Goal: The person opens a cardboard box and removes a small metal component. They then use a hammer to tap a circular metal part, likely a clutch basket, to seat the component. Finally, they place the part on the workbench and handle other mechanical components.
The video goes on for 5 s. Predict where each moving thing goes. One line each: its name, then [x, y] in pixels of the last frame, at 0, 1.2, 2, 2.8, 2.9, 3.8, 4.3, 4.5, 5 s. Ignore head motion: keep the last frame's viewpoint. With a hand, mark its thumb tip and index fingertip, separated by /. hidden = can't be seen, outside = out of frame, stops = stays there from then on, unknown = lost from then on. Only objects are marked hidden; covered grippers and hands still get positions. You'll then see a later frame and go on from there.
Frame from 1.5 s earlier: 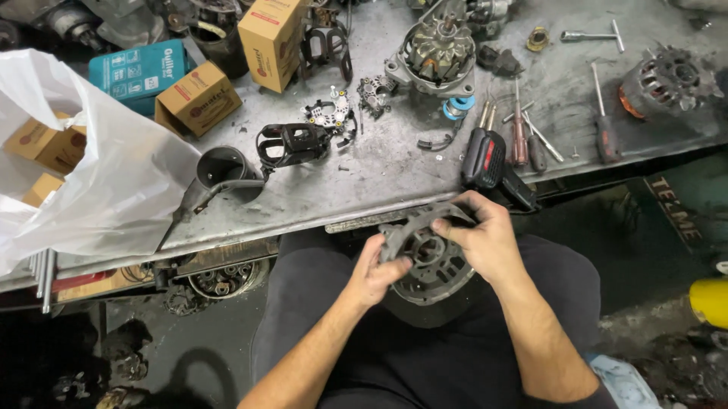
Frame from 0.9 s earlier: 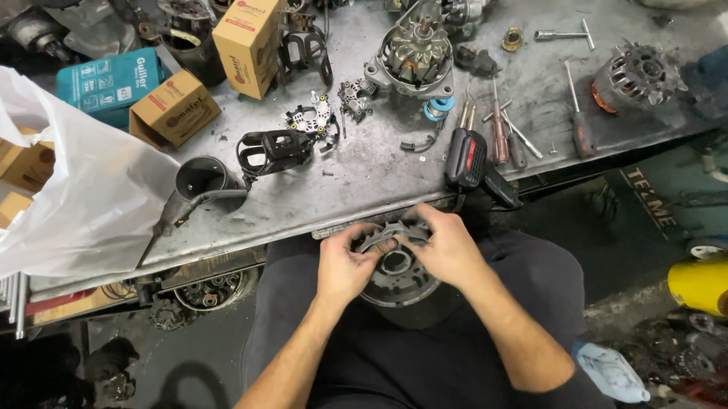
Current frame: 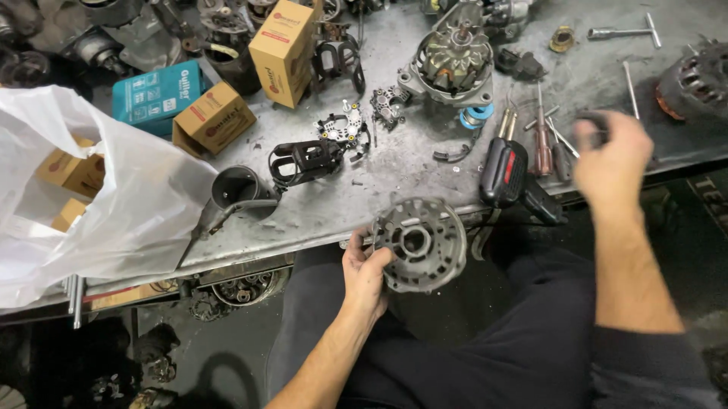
round cast metal housing: [419, 244] [412, 232] [422, 250] [393, 258] [396, 263] [421, 312] stops
small flat-headed metal stud: hidden hidden hidden hidden hidden [539, 290] [570, 352] [577, 366] [568, 377]
left hand: [390, 255]/[381, 227] [404, 267]/[380, 235] [397, 272]/[379, 229] [361, 247]/[356, 227] [362, 250]/[360, 230] [398, 285]/[400, 267] [404, 287]/[404, 269] [397, 285]/[397, 265] [396, 285]/[398, 267]
right hand: [580, 136]/[584, 127] [428, 207]/[437, 200] [430, 222]/[429, 202] [434, 161]/[445, 144] [423, 154]/[431, 134] [549, 291]/[544, 274] [569, 357]/[586, 340] [586, 371]/[589, 349] [574, 381]/[577, 354]

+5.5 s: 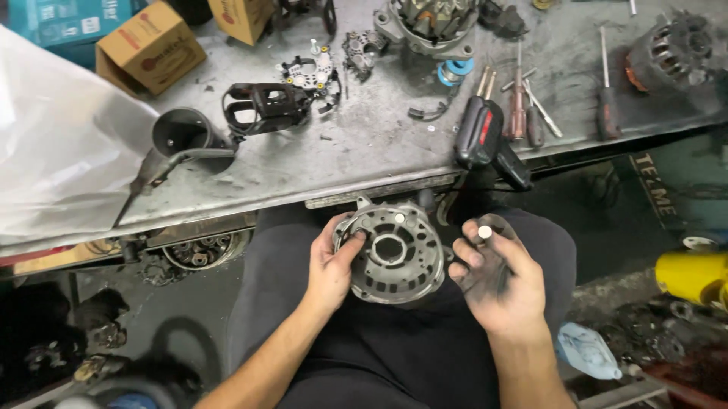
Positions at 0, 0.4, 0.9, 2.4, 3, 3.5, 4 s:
round cast metal housing: [392, 252] [393, 245] [397, 245] [405, 252] [410, 254] [457, 260] [553, 243]
small flat-headed metal stud: [485, 232] [470, 234] [479, 227] hidden hidden hidden hidden
left hand: [362, 235]/[363, 218] [359, 231]/[360, 214] [368, 241]/[365, 214] [379, 265]/[379, 222] [380, 270]/[379, 223] [438, 279]/[436, 225] [541, 240]/[535, 175]
right hand: [498, 238]/[489, 226] [480, 239]/[474, 225] [486, 232]/[479, 220] [440, 252]/[439, 241] [431, 240]/[437, 223] [481, 241]/[479, 227] [585, 245]/[584, 234]

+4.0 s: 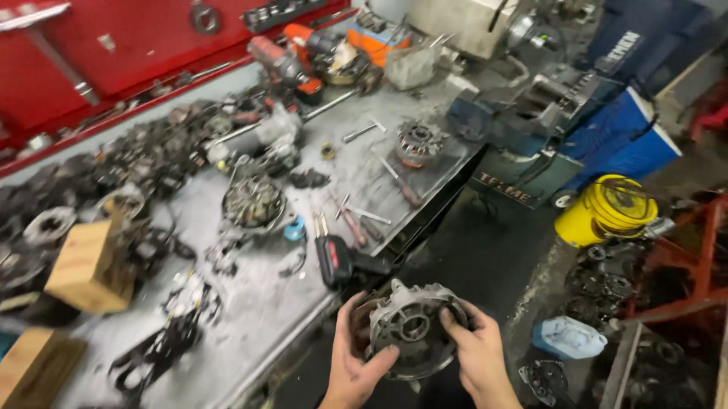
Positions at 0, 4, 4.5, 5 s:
round cast metal housing: [415, 329] hidden [430, 260] [524, 165]
ball-peen hammer with wooden handle: hidden [409, 279] [519, 264] [597, 261]
right hand: [442, 309]/[439, 297] [395, 282]/[396, 275] [519, 285]/[525, 278] [595, 289]/[604, 270]

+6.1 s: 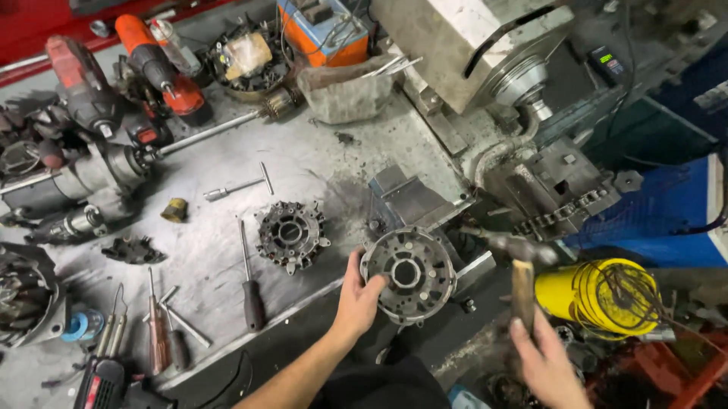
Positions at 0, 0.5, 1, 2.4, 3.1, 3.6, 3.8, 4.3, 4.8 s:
ball-peen hammer with wooden handle: [522, 284] [491, 291] [473, 270] [466, 267] [478, 266] [452, 275] [447, 271] [483, 258] [406, 243]
left hand: [382, 278]/[368, 246] [389, 268]/[374, 232] [389, 271]/[376, 225] [390, 282]/[374, 235] stops
right hand: [514, 323]/[509, 296] [506, 334]/[509, 309] [489, 312]/[488, 273] [484, 313]/[477, 271] [493, 313]/[484, 269] [474, 328]/[460, 277] [469, 323]/[452, 272] [469, 300]/[500, 298] [417, 272]/[432, 255]

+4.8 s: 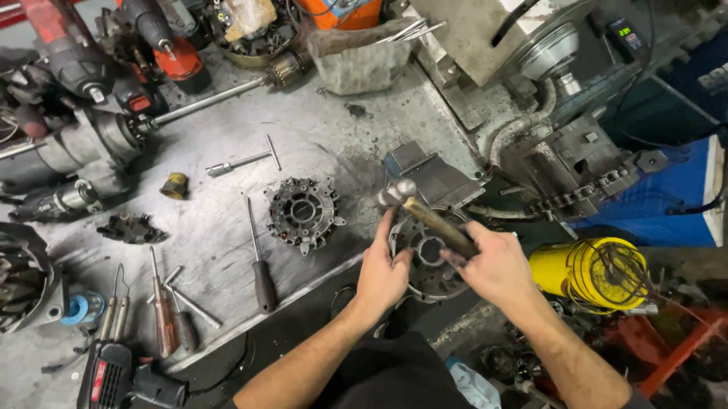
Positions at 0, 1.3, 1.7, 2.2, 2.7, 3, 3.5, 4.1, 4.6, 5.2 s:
round cast metal housing: [435, 254] [436, 248] [430, 250] [426, 246] [431, 252] [432, 252] [432, 253] [432, 251] [434, 252] [449, 263]
ball-peen hammer with wooden handle: [430, 220] [481, 193] [446, 189] [430, 196] [452, 209] [438, 225] [436, 224] [432, 230] [425, 236] [477, 216]
left hand: [406, 253]/[391, 207] [439, 261]/[402, 201] [428, 262]/[427, 236] [423, 259]/[422, 238] [417, 254]/[417, 232] [416, 254]/[417, 232] [415, 253]/[417, 231] [414, 252]/[411, 233] [416, 255]/[412, 238] [428, 278]/[388, 225]
right hand: [441, 251]/[457, 235] [461, 248]/[471, 239] [439, 245]/[447, 233] [430, 244]/[440, 235] [455, 252]/[471, 237] [453, 257]/[466, 240] [453, 253]/[464, 234] [469, 254]/[460, 233] [478, 257]/[467, 239] [481, 246]/[501, 247]

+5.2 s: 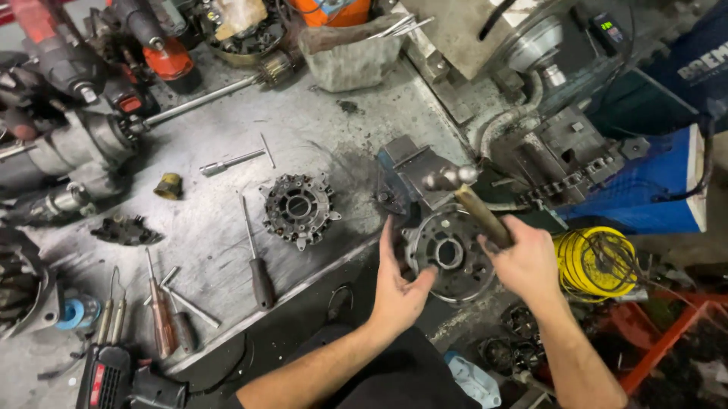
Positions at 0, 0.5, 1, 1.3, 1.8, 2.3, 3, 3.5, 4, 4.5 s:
ball-peen hammer with wooden handle: [475, 207] [492, 202] [522, 270] [527, 269] [515, 271] [528, 255] [514, 256] [493, 260] [498, 253] [517, 250]
left hand: [430, 269]/[389, 219] [426, 266]/[416, 240] [414, 251]/[409, 223] [421, 246]/[412, 226] [423, 243]/[413, 226] [421, 244]/[413, 232] [421, 245]/[413, 208] [423, 245]/[415, 209] stops
right hand: [481, 236]/[500, 236] [487, 234]/[505, 212] [526, 303]/[547, 295] [531, 306]/[551, 293] [532, 316]/[535, 268] [535, 299]/[552, 273] [520, 308]/[528, 261] [508, 313]/[511, 260] [509, 314]/[511, 260] [524, 298]/[544, 252]

